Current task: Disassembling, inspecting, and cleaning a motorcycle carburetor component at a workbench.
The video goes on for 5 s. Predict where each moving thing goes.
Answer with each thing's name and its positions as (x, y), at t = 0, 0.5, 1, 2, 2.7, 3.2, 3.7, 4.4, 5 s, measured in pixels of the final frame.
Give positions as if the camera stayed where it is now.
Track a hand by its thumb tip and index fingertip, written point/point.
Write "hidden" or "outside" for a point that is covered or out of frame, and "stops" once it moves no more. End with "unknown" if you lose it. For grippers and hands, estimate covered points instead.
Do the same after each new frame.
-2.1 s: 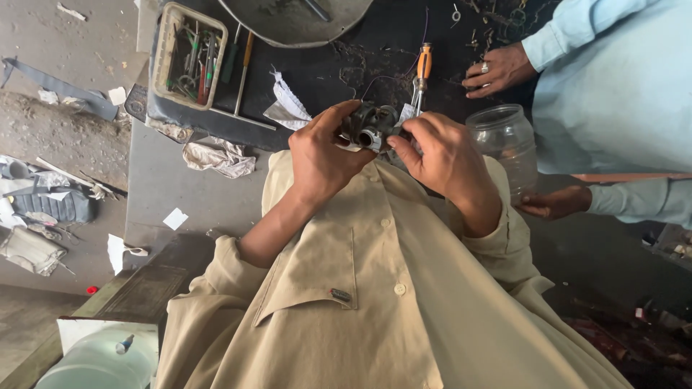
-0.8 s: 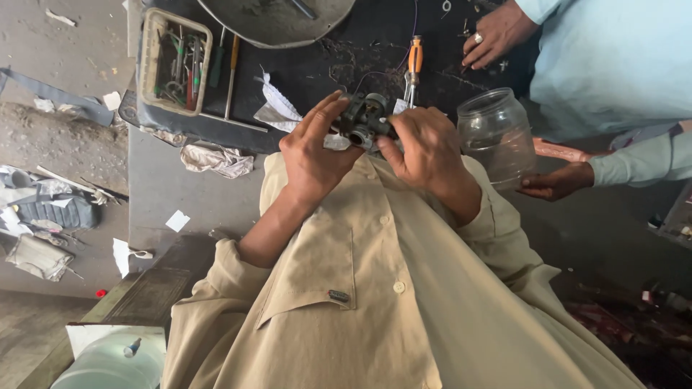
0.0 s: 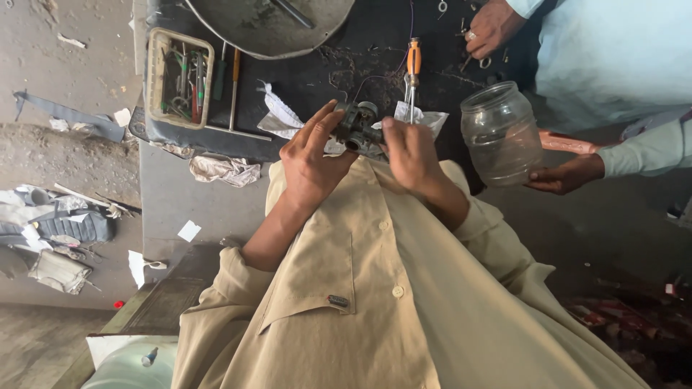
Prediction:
grey metal carburetor: (358, 128) (355, 125) (352, 127) (370, 144) (315, 93) stops
white cloth strip: (279, 113) (279, 113) (279, 113) (279, 113) (279, 113) (309, 90) (399, 116) (393, 119) (411, 123)
small metal screw: hidden hidden hidden hidden hidden (347, 73) hidden hidden (415, 137)
left hand: (352, 148)/(340, 111) (344, 140)/(337, 111) (357, 144)/(334, 111) (378, 174)/(379, 127) (326, 93)/(286, 72) (299, 98)/(295, 92) (384, 126)/(381, 118) (388, 135)/(389, 137) (409, 146)/(401, 131)
right hand: (384, 128)/(387, 137) (379, 129)/(379, 141) (367, 142)/(379, 120) (398, 136)/(379, 112) (368, 41)/(374, 42) (356, 76)/(348, 81) (393, 123)/(394, 122) (398, 141)/(400, 134) (429, 141)/(425, 134)

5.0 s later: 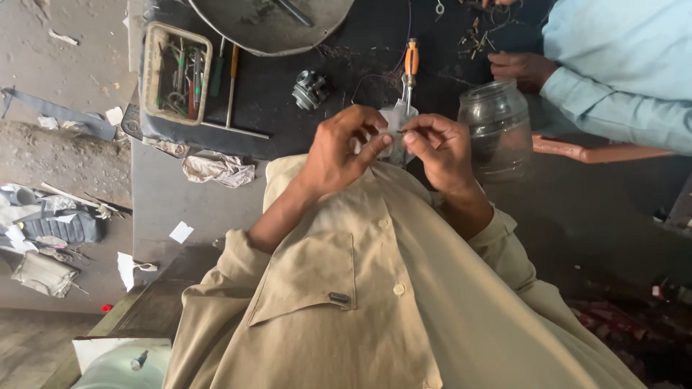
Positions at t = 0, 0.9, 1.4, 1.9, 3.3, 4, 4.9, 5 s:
grey metal carburetor: (310, 90) (310, 90) (310, 90) (310, 90) (310, 90) (310, 90) (303, 107) (310, 105)
white cloth strip: (396, 119) (308, 74) (357, 86) (310, 76) (339, 112) (410, 80) stops
small metal screw: (396, 132) hidden hidden hidden hidden (300, 98) (355, 99) (363, 99)
left hand: (388, 140)/(381, 125) (343, 125)/(345, 130) (334, 110)/(330, 118) (321, 102)/(317, 104) (296, 103)/(297, 97) (296, 98)/(300, 109) (293, 110)/(301, 79) (296, 112)/(303, 76)
right hand: (411, 137)/(407, 130) (342, 108)/(347, 99) (355, 129)/(356, 114) (337, 108)/(339, 99) (368, 134)/(378, 130) (300, 99)/(301, 93) (354, 104)/(357, 96) (361, 105)/(364, 98)

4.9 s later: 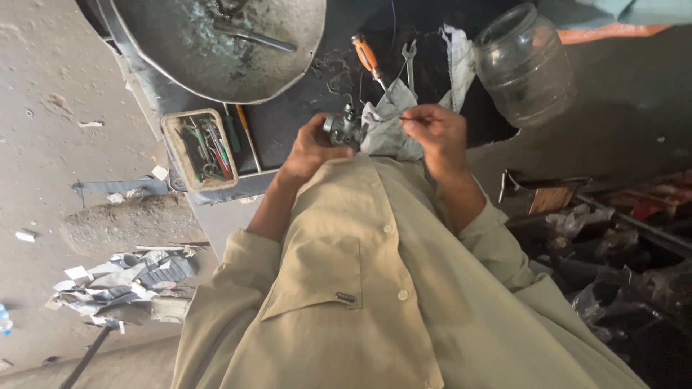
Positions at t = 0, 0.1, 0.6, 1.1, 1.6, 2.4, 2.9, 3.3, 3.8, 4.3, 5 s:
grey metal carburetor: (345, 129) (352, 128) (359, 128) (364, 138) (364, 138) (335, 137) (324, 147) (332, 153) (315, 135) (311, 132) (303, 138)
long orange-handled screwdriver: (375, 72) (375, 72) (375, 72) (375, 72) (375, 72) (375, 72) (375, 72) (384, 86) (462, 149) (453, 203) (456, 193)
small metal screw: (407, 119) (418, 122) (392, 149) (387, 158) (386, 156) hidden hidden hidden hidden hidden hidden
left hand: (351, 152)/(345, 117) (359, 158)/(351, 120) (391, 153)/(352, 114) (390, 162)/(357, 120) (394, 162)/(357, 120) (370, 162)/(325, 132) (356, 168)/(311, 139) (359, 175)/(315, 143) (343, 157)/(305, 120) (335, 148)/(292, 124) (321, 149)/(269, 127)
right hand: (408, 124)/(407, 115) (419, 128)/(419, 120) (398, 153)/(402, 150) (392, 158)/(396, 154) (395, 157)/(394, 153) (402, 125)/(400, 110) (401, 111)/(403, 107) (382, 93)/(392, 92) (551, 203)/(500, 206) (524, 272)/(512, 229) (539, 253)/(525, 224)

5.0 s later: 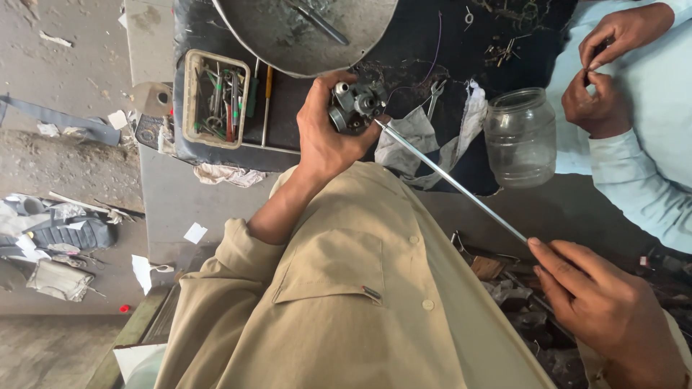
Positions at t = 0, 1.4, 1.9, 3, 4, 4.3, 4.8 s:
grey metal carburetor: (356, 107) (358, 103) (359, 105) (364, 107) (368, 111) stops
long orange-handled screwdriver: (481, 203) (489, 209) (493, 209) (507, 207) (510, 213) (514, 214) (509, 215)
left hand: (384, 119)/(350, 77) (383, 115)/(351, 74) (381, 119)/(353, 76) (384, 124)/(357, 78) (391, 128)/(361, 81) stops
right hand: (537, 274)/(536, 246) (561, 277)/(582, 252) (567, 274)/(601, 253) (604, 283)/(623, 266) (614, 285)/(625, 270) (619, 287)/(628, 270) (607, 290)/(622, 268)

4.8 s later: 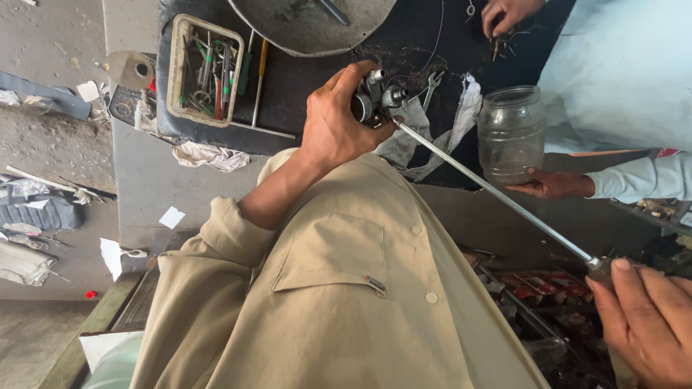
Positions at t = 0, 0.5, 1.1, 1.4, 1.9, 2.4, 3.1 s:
grey metal carburetor: (377, 97) (377, 98) (379, 95) (377, 101) (379, 109) (381, 109) (373, 113)
long orange-handled screwdriver: (518, 207) (515, 208) (508, 208) (492, 208) (505, 234) (516, 226) (511, 230)
left hand: (395, 119)/(374, 65) (390, 119)/(376, 70) (389, 115)/(373, 63) (382, 116)/(373, 74) (397, 125)/(381, 74) (395, 126)/(380, 77) (385, 135)/(369, 90)
right hand: (598, 285)/(615, 264) (590, 281)/(610, 262) (575, 287)/(589, 270) (553, 267)/(561, 245) (576, 312)/(597, 288) (595, 306)/(614, 280) (582, 303)/(591, 274)

